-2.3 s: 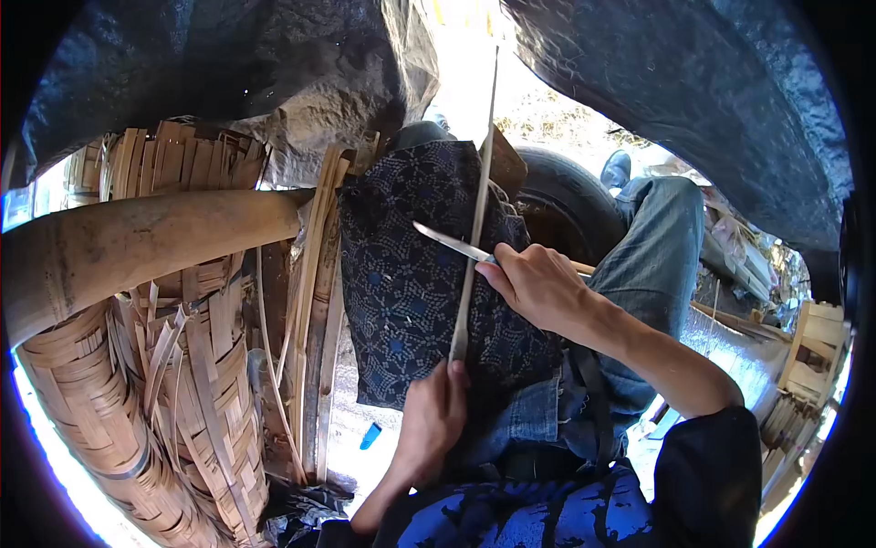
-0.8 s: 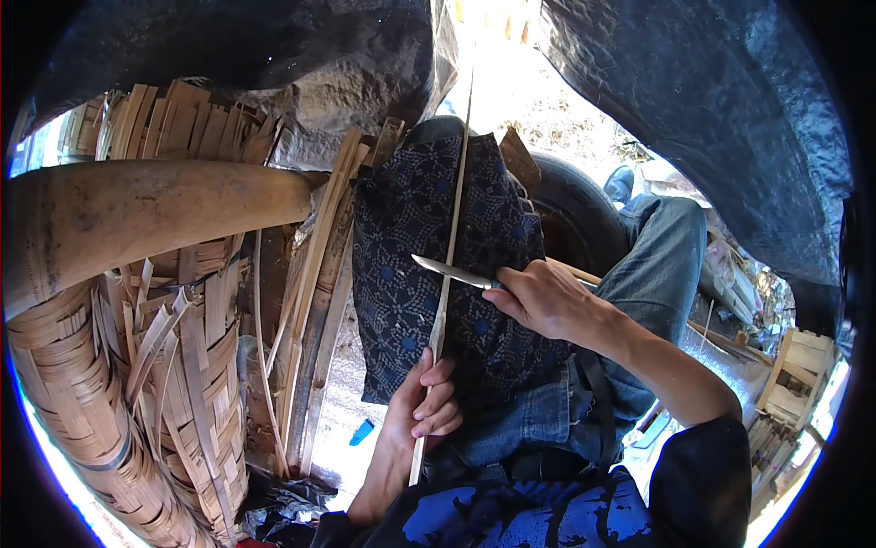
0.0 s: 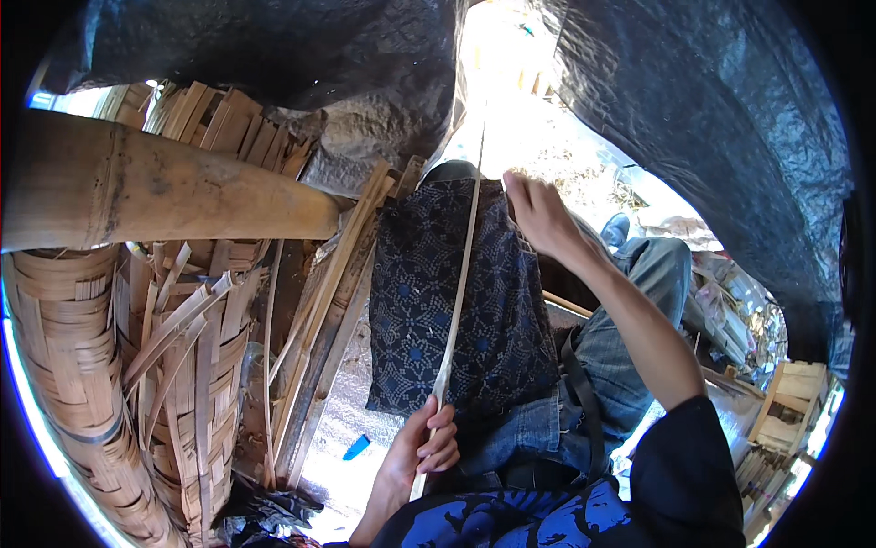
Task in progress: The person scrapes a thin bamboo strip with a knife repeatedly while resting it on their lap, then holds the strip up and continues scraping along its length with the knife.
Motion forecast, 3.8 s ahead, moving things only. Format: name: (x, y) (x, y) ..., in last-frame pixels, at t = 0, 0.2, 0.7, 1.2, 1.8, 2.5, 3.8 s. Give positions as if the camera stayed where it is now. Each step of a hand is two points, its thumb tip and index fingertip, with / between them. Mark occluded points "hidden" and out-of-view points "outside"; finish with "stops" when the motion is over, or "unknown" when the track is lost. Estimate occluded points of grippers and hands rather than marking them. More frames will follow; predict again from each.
knife with blue handle: (476, 270) (478, 262) (479, 285) (471, 255) (471, 278) (471, 266) (464, 237)
left hand: (427, 396)/(430, 426) (441, 361)/(449, 395) (445, 357)/(450, 394) (441, 355)/(446, 393) (437, 358)/(442, 393) (431, 360)/(438, 392) (424, 386)/(433, 423)
right hand: (507, 180)/(514, 207) (503, 278)/(520, 295) (495, 299)/(525, 310) (489, 269)/(515, 286) (485, 293)/(516, 301) (485, 282)/(512, 293) (478, 251)/(506, 268)

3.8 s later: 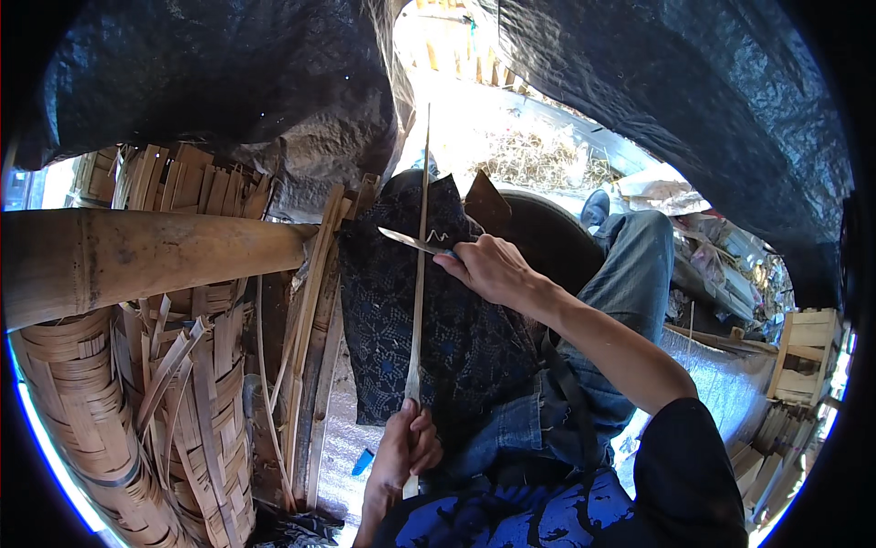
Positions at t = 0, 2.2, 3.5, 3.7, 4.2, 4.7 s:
thin bamboo strip: (419, 301) (419, 322) (426, 300) (424, 309) (419, 304) (436, 323)
knife with blue handle: (426, 247) (435, 251) (437, 253) (437, 228) (444, 253) (451, 282)
left hand: (403, 397)/(416, 432) (400, 441)/(414, 473) (410, 366)/(418, 399) (404, 389)/(416, 423) (395, 394)/(420, 425) (421, 383)/(437, 409)
right hand: (441, 258)/(473, 269) (448, 265)/(484, 280) (454, 266)/(486, 280) (455, 246)/(484, 258) (477, 178)/(490, 216) (467, 293)/(500, 309)

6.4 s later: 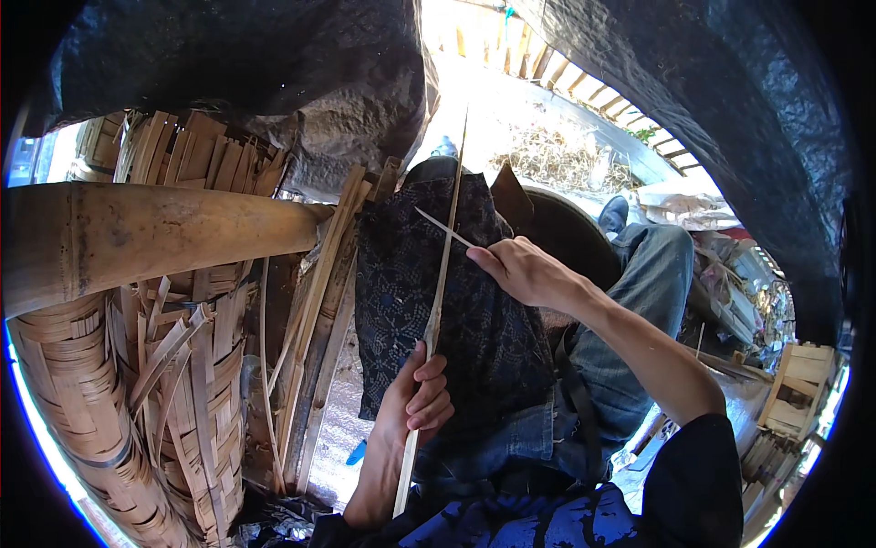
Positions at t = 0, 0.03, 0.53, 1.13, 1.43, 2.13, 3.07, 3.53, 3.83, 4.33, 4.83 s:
thin bamboo strip: (437, 307) (437, 307) (440, 308) (433, 315) (446, 314) (461, 297) (463, 304) (438, 279) (439, 278) (434, 290) (440, 300)
knife with blue handle: (456, 237) (456, 237) (454, 227) (439, 203) (447, 224) (472, 284) (471, 221) (504, 199) (467, 270) (457, 273) (465, 196)
left hand: (416, 346)/(418, 376) (416, 347)/(418, 377) (415, 369)/(413, 404) (402, 407)/(404, 446) (407, 444)/(416, 474) (443, 360)/(454, 372) (449, 376)/(457, 382) (421, 345)/(440, 374) (413, 326)/(439, 359) (413, 338)/(425, 374) (417, 369)/(426, 408)
right hand: (477, 255)/(508, 271) (475, 254)/(508, 273) (474, 246)/(509, 265) (461, 215)/(495, 241) (510, 147)/(488, 121) (496, 296)/(522, 308) (485, 229)/(508, 259) (495, 200)/(502, 226) (488, 280)/(512, 291) (474, 287)/(503, 293) (483, 216)/(497, 222)

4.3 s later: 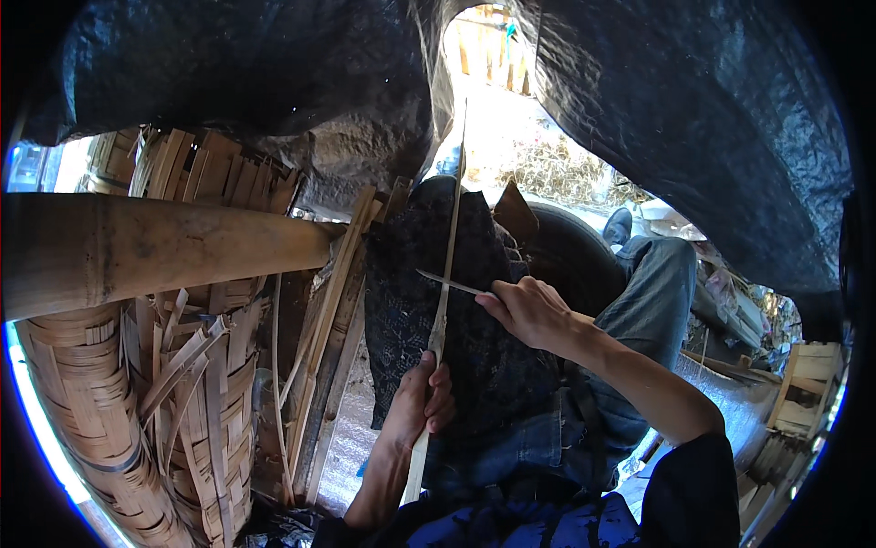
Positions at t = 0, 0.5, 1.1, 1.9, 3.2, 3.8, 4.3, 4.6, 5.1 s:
thin bamboo strip: (442, 304) (448, 314) (457, 298) (456, 306) (469, 297) (447, 303) (446, 316) (443, 322) (447, 325)
knife with blue handle: (464, 288) (470, 213) (481, 281) (466, 269) (516, 183) (465, 257) (461, 249) (457, 226) (482, 227)
left hand: (422, 350)/(434, 384) (427, 379)/(436, 417) (447, 374)/(444, 400) (446, 388)/(440, 409) (451, 404)/(441, 423) (420, 363)/(423, 390) (424, 393)/(419, 422) (420, 409)/(416, 438) (411, 453)/(420, 470)
right hand: (480, 301)/(509, 306) (488, 233)/(502, 238) (501, 298)/(527, 305) (480, 285)/(511, 297) (524, 206)/(537, 229) (486, 272)/(510, 284) (477, 264)/(502, 276) (473, 245)/(495, 254) (471, 175)/(487, 183)

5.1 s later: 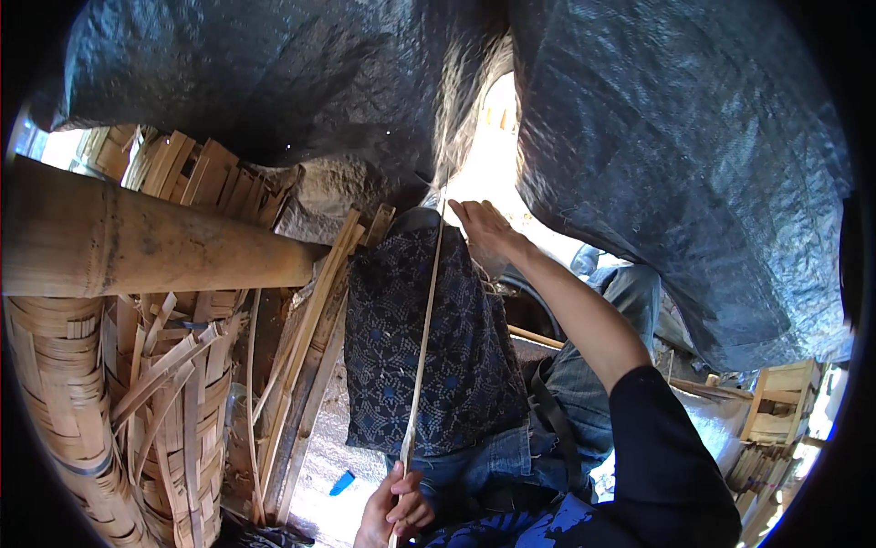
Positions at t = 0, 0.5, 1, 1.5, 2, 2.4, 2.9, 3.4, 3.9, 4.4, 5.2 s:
thin bamboo strip: (423, 349) (424, 342) (454, 379) (427, 335) (439, 323) (440, 323) (443, 323) (444, 324) (451, 323) (455, 324) (469, 333)
knife with blue handle: (459, 259) (487, 261) (481, 299) (464, 333) (451, 348) (451, 341) (491, 213) (476, 286) (484, 263) (485, 255) (498, 254)
left hand: (387, 470)/(398, 486) (401, 452)/(412, 484) (413, 513)/(418, 525) (410, 427)/(406, 444) (425, 431)/(415, 447) (426, 430)/(417, 445) (428, 430)/(416, 444) (427, 430)/(416, 445) (428, 431)/(418, 446) stops
right hand: (451, 209)/(465, 218) (508, 279)/(515, 297) (502, 319)/(510, 330) (482, 351)/(501, 353) (462, 366)/(490, 371) (460, 357)/(486, 365) (499, 240)/(508, 267) (486, 300)/(511, 320) (500, 272)/(527, 305) (504, 262)/(529, 288) (509, 267)/(538, 285)

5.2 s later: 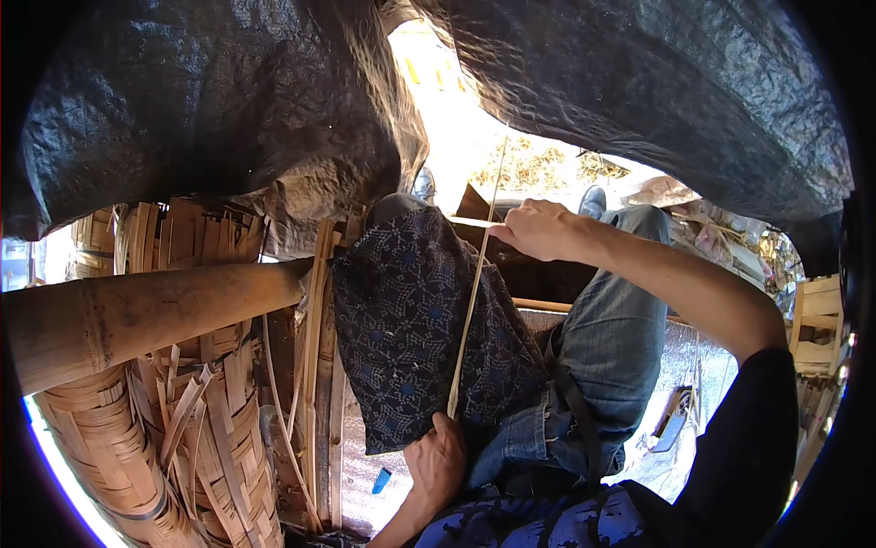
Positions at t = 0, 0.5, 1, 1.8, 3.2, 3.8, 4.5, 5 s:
thin bamboo strip: (469, 312) (427, 319) (421, 324) (424, 321) (425, 330) (432, 312) (431, 315) (427, 320)
knife with blue handle: (480, 223) (439, 298) (429, 300) hidden hidden (456, 288) (442, 285) (432, 283)
left hand: (454, 420)/(445, 433) (415, 426)/(429, 457) (414, 431)/(430, 460) (415, 438)/(431, 467) (412, 445)/(423, 477) (433, 413)/(439, 438) (430, 435)/(438, 459) (421, 434)/(434, 465)
right hand: (494, 234)/(532, 246) (459, 307)/(491, 313) (443, 313)/(479, 315) (473, 168)/(486, 201) (456, 208)/(469, 225) (475, 301)/(504, 304) (469, 215)/(487, 236) (447, 289)/(476, 299)

